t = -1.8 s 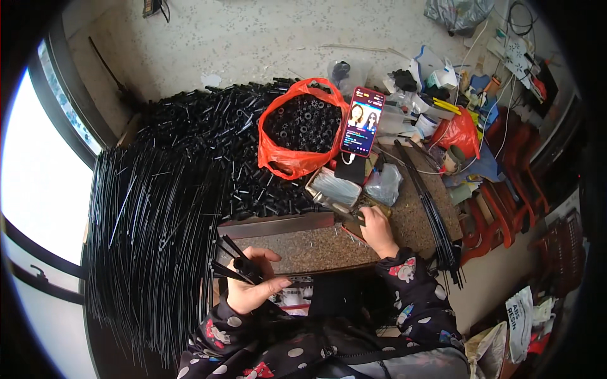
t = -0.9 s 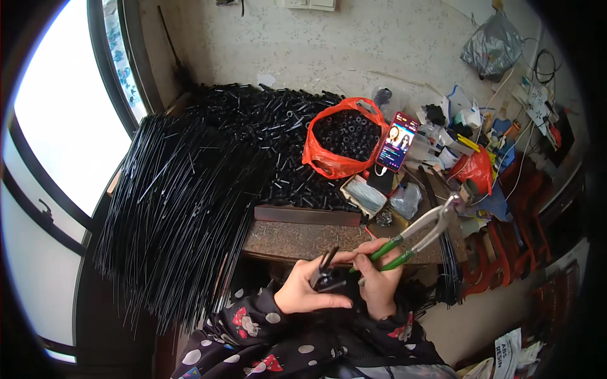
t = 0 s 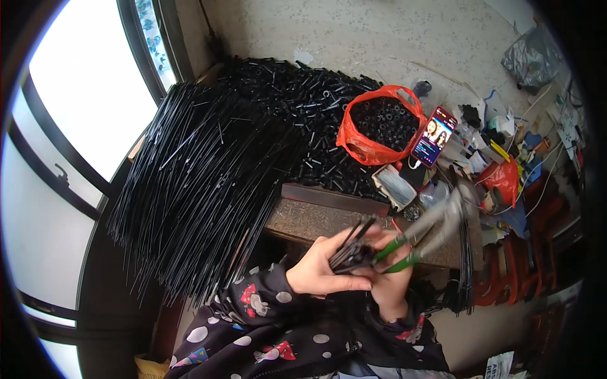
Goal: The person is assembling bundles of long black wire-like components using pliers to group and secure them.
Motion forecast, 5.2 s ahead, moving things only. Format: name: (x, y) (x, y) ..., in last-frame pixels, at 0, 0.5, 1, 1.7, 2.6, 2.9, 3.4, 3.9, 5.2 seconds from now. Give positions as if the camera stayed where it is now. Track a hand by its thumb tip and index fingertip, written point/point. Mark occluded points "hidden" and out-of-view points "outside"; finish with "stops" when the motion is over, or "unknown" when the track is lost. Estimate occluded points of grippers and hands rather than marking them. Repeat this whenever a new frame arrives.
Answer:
green-handled pliers: (427, 232) (340, 274) (359, 264) (358, 264) (391, 236) stops
bundle of black umbrella ribs with hub: (351, 252) (305, 219) (322, 222) (316, 219) (386, 272) (383, 276) (375, 245) (388, 238) (335, 278)
left hand: (367, 280)/(369, 225) (337, 257)/(331, 220) (343, 242)/(335, 217) (351, 247)/(337, 221) (286, 251)/(299, 254) (326, 282)/(329, 287) (377, 251)/(367, 244) (375, 141)/(374, 140) (346, 240)/(350, 233)
right hand: (361, 262)/(375, 251) (347, 301)/(335, 278) (372, 289)/(369, 273) (361, 284)/(359, 265) (496, 281)/(490, 245) (452, 271)/(436, 258) (385, 248)/(391, 241) (418, 221)/(415, 217) (360, 253)/(361, 244)

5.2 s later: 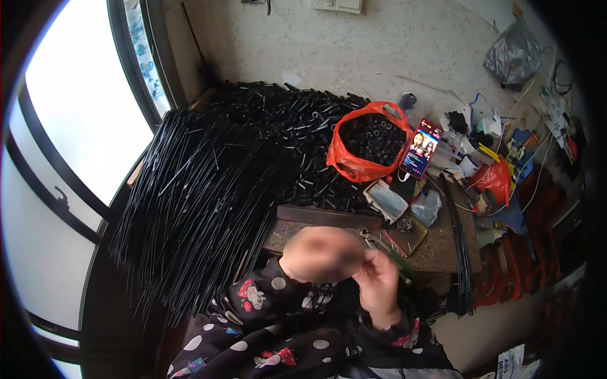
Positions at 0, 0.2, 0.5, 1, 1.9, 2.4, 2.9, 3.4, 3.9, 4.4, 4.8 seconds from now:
green-handled pliers: (383, 247) (383, 247) (383, 247) (383, 247) (383, 247) (383, 247) (381, 250) (367, 275) (344, 296) (346, 287) (347, 287)
bundle of black umbrella ribs with hub: (327, 292) (323, 289) (329, 294) (359, 259) (346, 276) (331, 261) (317, 265) (307, 253) (310, 263) (304, 258) (299, 259)
black plastic ring cap: hidden hidden hidden (367, 253) (346, 272) (331, 257) (317, 261) (313, 259) (308, 257) (303, 255) (298, 254)
left hand: (335, 256)/(338, 249) (328, 263)/(334, 257) (332, 276)/(340, 272) (353, 266)/(350, 258) (349, 284)/(354, 272) (335, 266)/(341, 263) (338, 271)/(331, 273) (300, 226)/(324, 224) (301, 238)/(329, 235) (327, 254)/(332, 239) (332, 286)/(322, 248)
right hand: (350, 267)/(350, 258) (347, 272)/(350, 259) (349, 279)/(350, 265) (365, 263)/(366, 245) (343, 282)/(357, 251) (343, 274)/(357, 258) (388, 280)/(391, 260) (372, 303)/(382, 295) (373, 309)/(353, 317) (356, 324)/(350, 319) (365, 305)/(361, 302)

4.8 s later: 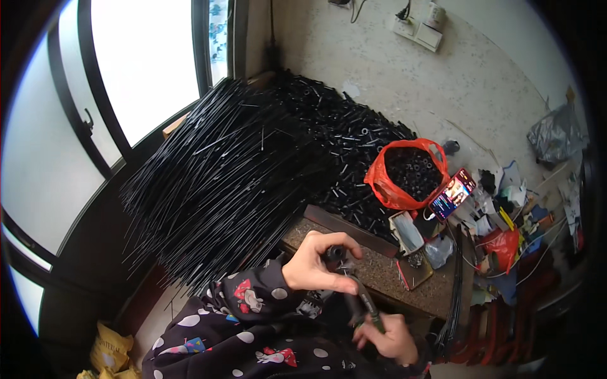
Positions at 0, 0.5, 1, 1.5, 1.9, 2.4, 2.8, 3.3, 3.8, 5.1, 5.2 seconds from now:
green-handled pliers: (360, 299) (360, 297) (361, 298) (418, 253) (405, 250) (453, 265) (457, 278) (396, 282) (372, 295) (387, 267) (393, 268)
bundle of black umbrella ribs with hub: (335, 259) (340, 257) (353, 262) (344, 259) (344, 258) (381, 278) (368, 283) (339, 248) (344, 261) (330, 243) (357, 254)
black plastic ring cap: (336, 254) (340, 251) (352, 259) (344, 256) (344, 256) (383, 274) (370, 280) (339, 243) (345, 258) (330, 237) (321, 195)
left hand: (359, 293)/(358, 255) (366, 291)/(362, 255) (376, 273)/(370, 262) (368, 274)/(369, 248) (367, 273)/(366, 251) (403, 295)/(406, 255) (392, 303)/(392, 254) (365, 278)/(375, 228) (371, 270)/(368, 257) (353, 244)/(356, 232) (336, 201)/(351, 192)
right hand: (369, 321)/(366, 317) (360, 313)/(367, 298) (336, 328)/(332, 323) (413, 271)/(420, 265) (411, 267)/(413, 262) (398, 278)/(405, 275) (382, 288)/(396, 282) (373, 313)/(369, 306) (363, 328)/(353, 315) (373, 286)/(388, 277) (369, 290)/(387, 274)

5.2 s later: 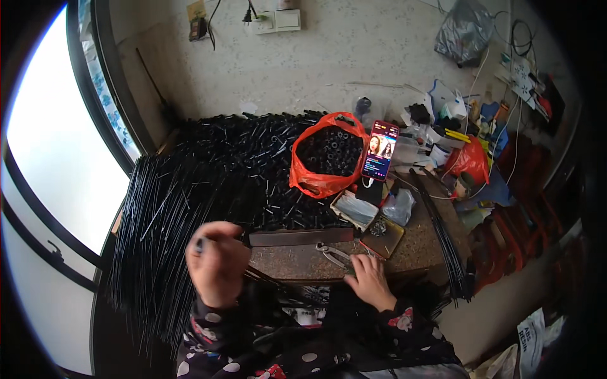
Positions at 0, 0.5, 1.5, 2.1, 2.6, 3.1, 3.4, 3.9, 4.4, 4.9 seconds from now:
bundle of black umbrella ribs with hub: (261, 277) (446, 188) hidden hidden hidden hidden hidden hidden hidden hidden
black plastic ring cap: (201, 245) (411, 113) hidden hidden hidden hidden hidden hidden hidden hidden
bundle of loose black umbrella ribs: hidden hidden hidden hidden hidden hidden hidden (198, 243) (188, 244) (164, 178)
left hand: (210, 245)/(232, 226) (359, 361)/(384, 352) outside (189, 276)/(179, 262) (202, 266)/(197, 262) (190, 246)/(187, 249) (196, 254)/(186, 257) (195, 259)/(192, 258) (192, 256)/(182, 255) (172, 196)/(173, 199)
right hand: (346, 281)/(353, 259) (448, 225)/(457, 215) (378, 243)/(379, 221) (425, 312)/(371, 361) outside (347, 274)/(344, 270) (361, 271)/(356, 269) stops

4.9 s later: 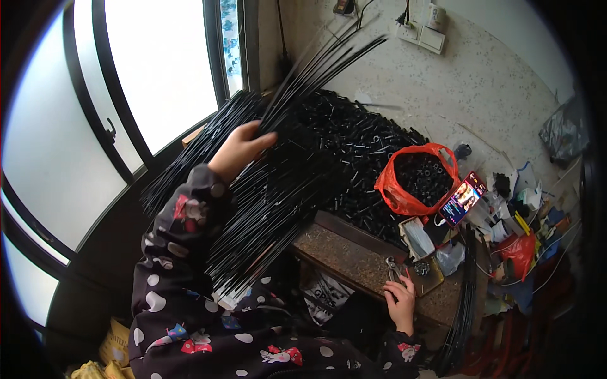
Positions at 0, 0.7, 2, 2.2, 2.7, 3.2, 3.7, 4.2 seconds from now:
bundle of loose black umbrella ribs: (275, 116) (400, 178) (429, 232) (418, 230) (386, 225) (395, 224) (377, 210) (365, 272)
left hand: (276, 135)/(273, 140) (406, 196)/(409, 194) (264, 171)/(267, 166) (262, 196)/(268, 181) (384, 229)/(377, 233) (302, 142)/(312, 146) (388, 208)/(393, 213) (347, 305)/(359, 300)
right hand: (389, 293)/(388, 289) (368, 276)/(395, 253) (412, 270)/(406, 260) (403, 264)/(397, 256) (365, 273)/(362, 278) (378, 259)/(374, 254) (350, 273)/(365, 257) (392, 236)/(366, 241)

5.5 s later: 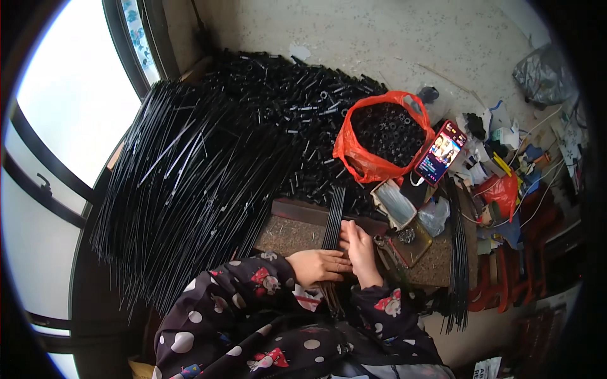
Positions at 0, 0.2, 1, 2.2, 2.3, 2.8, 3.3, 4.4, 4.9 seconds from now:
bundle of loose black umbrella ribs: (331, 242) (330, 239) (329, 228) (331, 233) (333, 232) (333, 232) (334, 237) (331, 232) (332, 221)
left hand: (329, 285)/(346, 276) (331, 282)/(349, 264) (322, 279)/(343, 271) (330, 282)/(347, 275) (330, 281)/(347, 274) (330, 282)/(351, 271) (330, 286)/(349, 280) (335, 283)/(344, 276) (331, 282)/(347, 272)
right hand: (352, 225)/(339, 227) (338, 282)/(328, 271) (343, 284)/(331, 246) (339, 168)/(341, 148) (341, 169)/(341, 145) (357, 170)/(355, 168) (354, 219)/(350, 221) (349, 174)/(350, 162) (350, 251)/(336, 234)

